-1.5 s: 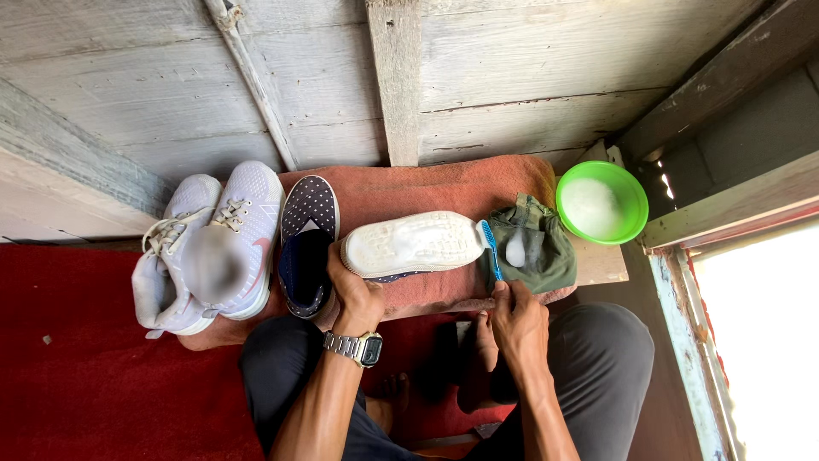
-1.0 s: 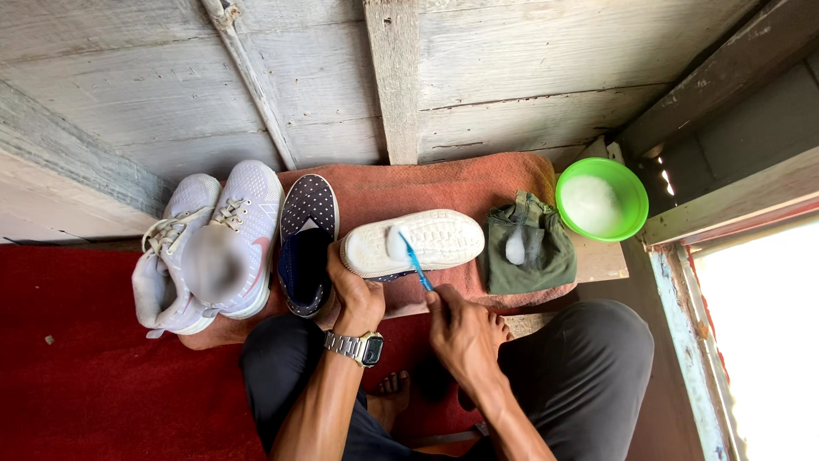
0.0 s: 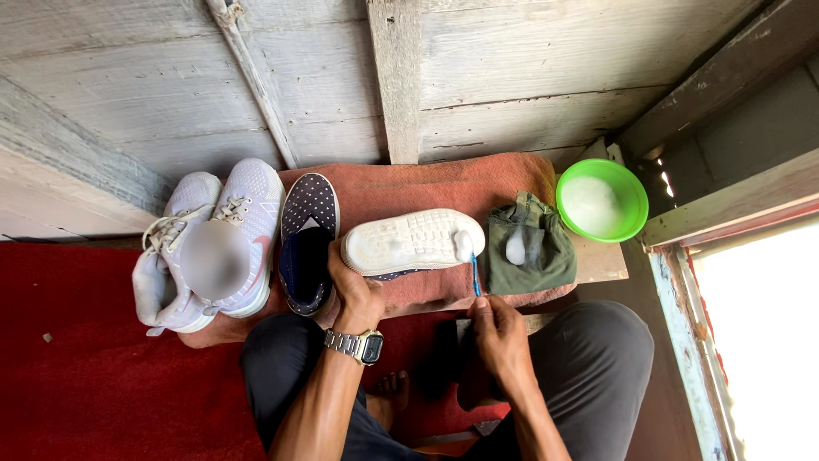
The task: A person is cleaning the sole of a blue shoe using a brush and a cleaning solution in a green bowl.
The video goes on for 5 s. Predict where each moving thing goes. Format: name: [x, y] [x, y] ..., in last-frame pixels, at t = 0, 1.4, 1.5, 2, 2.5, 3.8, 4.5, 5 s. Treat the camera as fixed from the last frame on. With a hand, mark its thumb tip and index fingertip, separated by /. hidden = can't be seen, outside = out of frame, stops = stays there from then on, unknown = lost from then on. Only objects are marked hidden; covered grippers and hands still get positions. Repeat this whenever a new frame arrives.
blue toothbrush: [475, 271] [479, 255] [477, 252] [439, 257] [481, 265] [413, 270] [460, 247] [645, 211]
left hand: [338, 240]/[365, 223] [350, 231]/[360, 227] [349, 231]/[359, 228] [348, 230]/[357, 226] [350, 230]/[359, 226] [341, 238]/[365, 222] [338, 229]/[358, 223] [350, 227]/[366, 219]
right hand: [481, 300]/[473, 321] [484, 277]/[467, 295] [482, 275]/[465, 294] [447, 281]/[435, 302] [486, 289]/[468, 307] [420, 296]/[415, 326] [469, 276]/[448, 295] [665, 249]/[666, 247]

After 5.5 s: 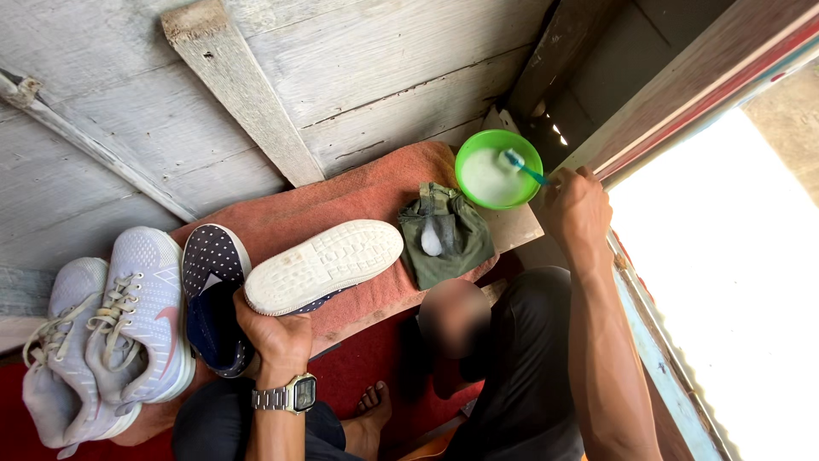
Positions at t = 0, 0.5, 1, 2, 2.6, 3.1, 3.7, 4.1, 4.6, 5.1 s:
blue toothbrush: [532, 173] [529, 173] [537, 176] [511, 189] [502, 187] [498, 188] [516, 176] [507, 186] [512, 182] [515, 180]
right hand: [551, 194]/[549, 190] [545, 190]/[547, 183] [553, 201]/[552, 186] [528, 201]/[521, 198] [517, 204]/[521, 201] [517, 202]/[517, 199] [537, 196]/[535, 193] [521, 200]/[520, 196] [526, 201]/[525, 195] [531, 202]/[529, 197]

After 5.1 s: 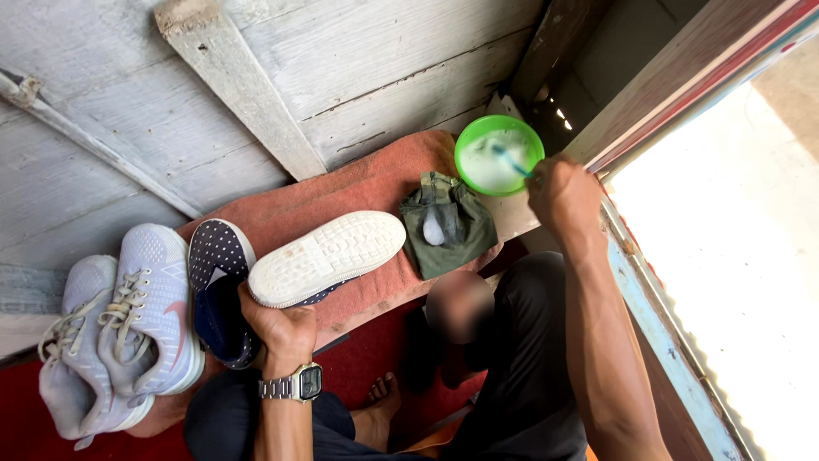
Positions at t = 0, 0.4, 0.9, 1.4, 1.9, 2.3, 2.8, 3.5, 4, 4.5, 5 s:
blue toothbrush: [516, 164] [509, 168] [548, 160] [552, 173] [545, 191] [530, 192] [453, 211] [376, 249] [388, 246] [367, 254] [352, 266]
left hand: [251, 270]/[266, 255] [250, 272]/[265, 255] [249, 272]/[266, 255] [250, 273]/[265, 255] [251, 272]/[266, 255] [250, 272]/[267, 255] [245, 268]/[259, 254] [235, 276]/[259, 252] [236, 266]/[264, 254] [248, 268]/[268, 256] [248, 270]/[274, 251]
right hand: [533, 185]/[531, 181] [537, 182]/[530, 182] [568, 185]/[575, 182] [570, 197]/[576, 191] [572, 213]/[575, 203] [554, 211]/[555, 202] [472, 251]/[470, 242] [397, 281]/[394, 282] [403, 276]/[400, 277] [384, 283]/[383, 283] [373, 293]/[371, 290]

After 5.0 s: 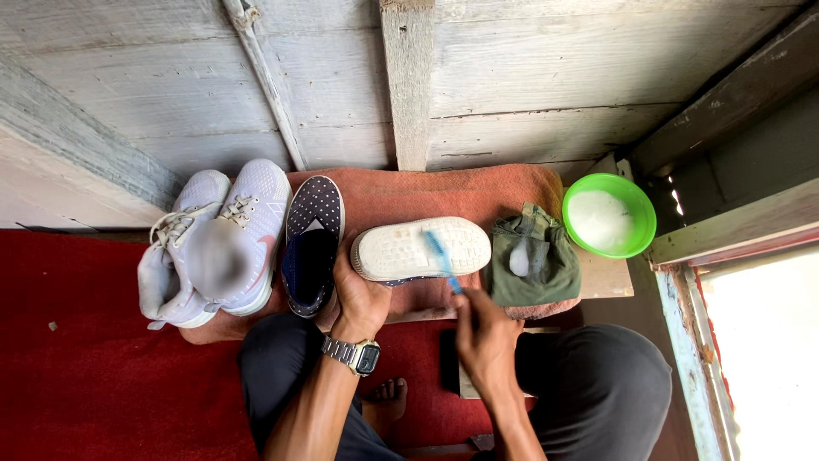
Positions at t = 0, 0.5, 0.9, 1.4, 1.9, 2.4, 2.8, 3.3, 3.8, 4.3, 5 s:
blue toothbrush: [447, 266] [476, 263] [482, 263] [449, 276] [483, 264] [462, 274] [467, 273] [483, 265] [450, 280] [494, 275] [493, 274]
left hand: [350, 234]/[376, 226] [351, 232]/[379, 225] [352, 233]/[374, 227] [352, 235]/[375, 228] [353, 236]/[372, 231] [353, 236]/[375, 230] [353, 236]/[379, 229] [349, 235]/[372, 228] [346, 236]/[373, 228] [334, 239]/[366, 222] [337, 237]/[370, 224]
right hand: [459, 299]/[455, 295] [480, 293]/[475, 306] [486, 294]/[484, 300] [457, 310]/[457, 314] [486, 293]/[484, 303] [469, 306]/[465, 310] [474, 307]/[472, 308] [487, 297]/[485, 307] [460, 310]/[457, 311] [496, 306]/[494, 321] [496, 305]/[488, 318]

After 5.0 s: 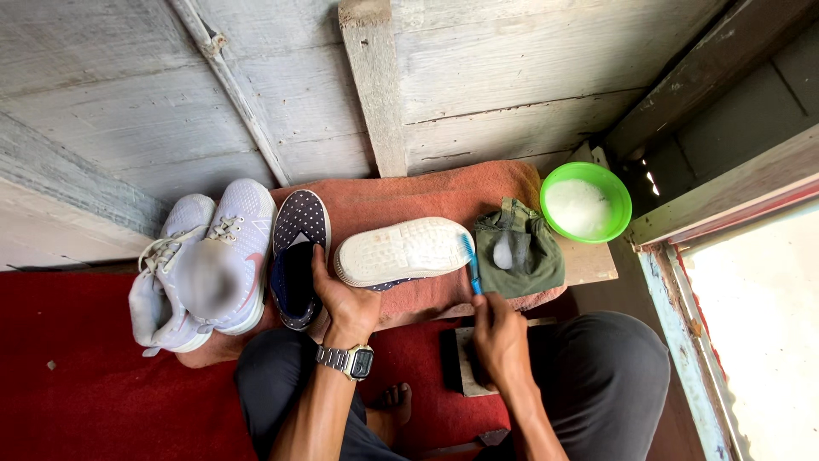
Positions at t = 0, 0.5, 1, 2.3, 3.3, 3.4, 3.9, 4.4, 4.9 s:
blue toothbrush: [473, 269] [459, 276] [469, 272] [476, 271] [475, 268] [460, 274] [442, 253] [421, 265] [456, 253]
right hand: [478, 299]/[473, 312] [467, 309]/[460, 315] [476, 303]/[475, 316] [484, 300]/[483, 313] [478, 299]/[475, 312] [466, 304]/[463, 315] [453, 287]/[453, 292] [433, 297]/[432, 307] [465, 283]/[461, 292]

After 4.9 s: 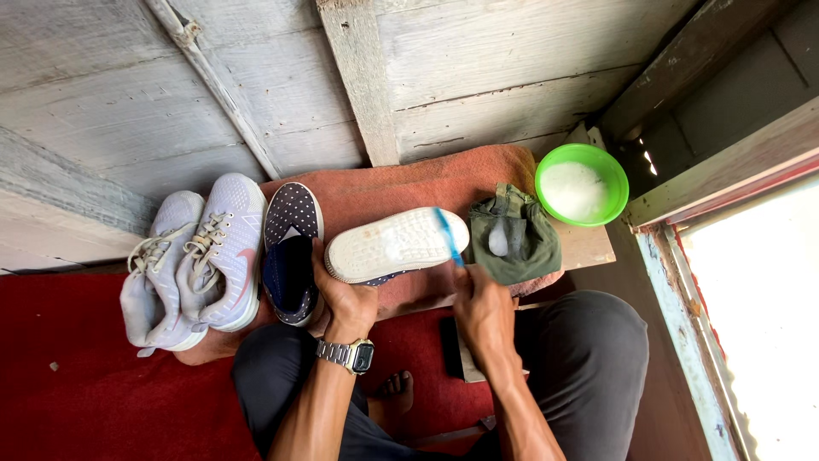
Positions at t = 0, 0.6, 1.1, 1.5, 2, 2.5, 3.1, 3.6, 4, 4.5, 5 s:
blue toothbrush: [452, 242] [449, 247] [472, 247] [457, 248] [477, 256] [454, 264] [467, 255] [475, 259] [409, 272] [414, 270] [434, 250]
right hand: [462, 272]/[459, 282] [457, 279]/[456, 287] [476, 278]/[467, 286] [463, 280]/[463, 289] [483, 285]/[479, 292] [459, 296]/[460, 303] [471, 284]/[468, 295] [478, 289]/[468, 299] [418, 307]/[413, 319] [428, 302]/[426, 301] [442, 279]/[443, 283]

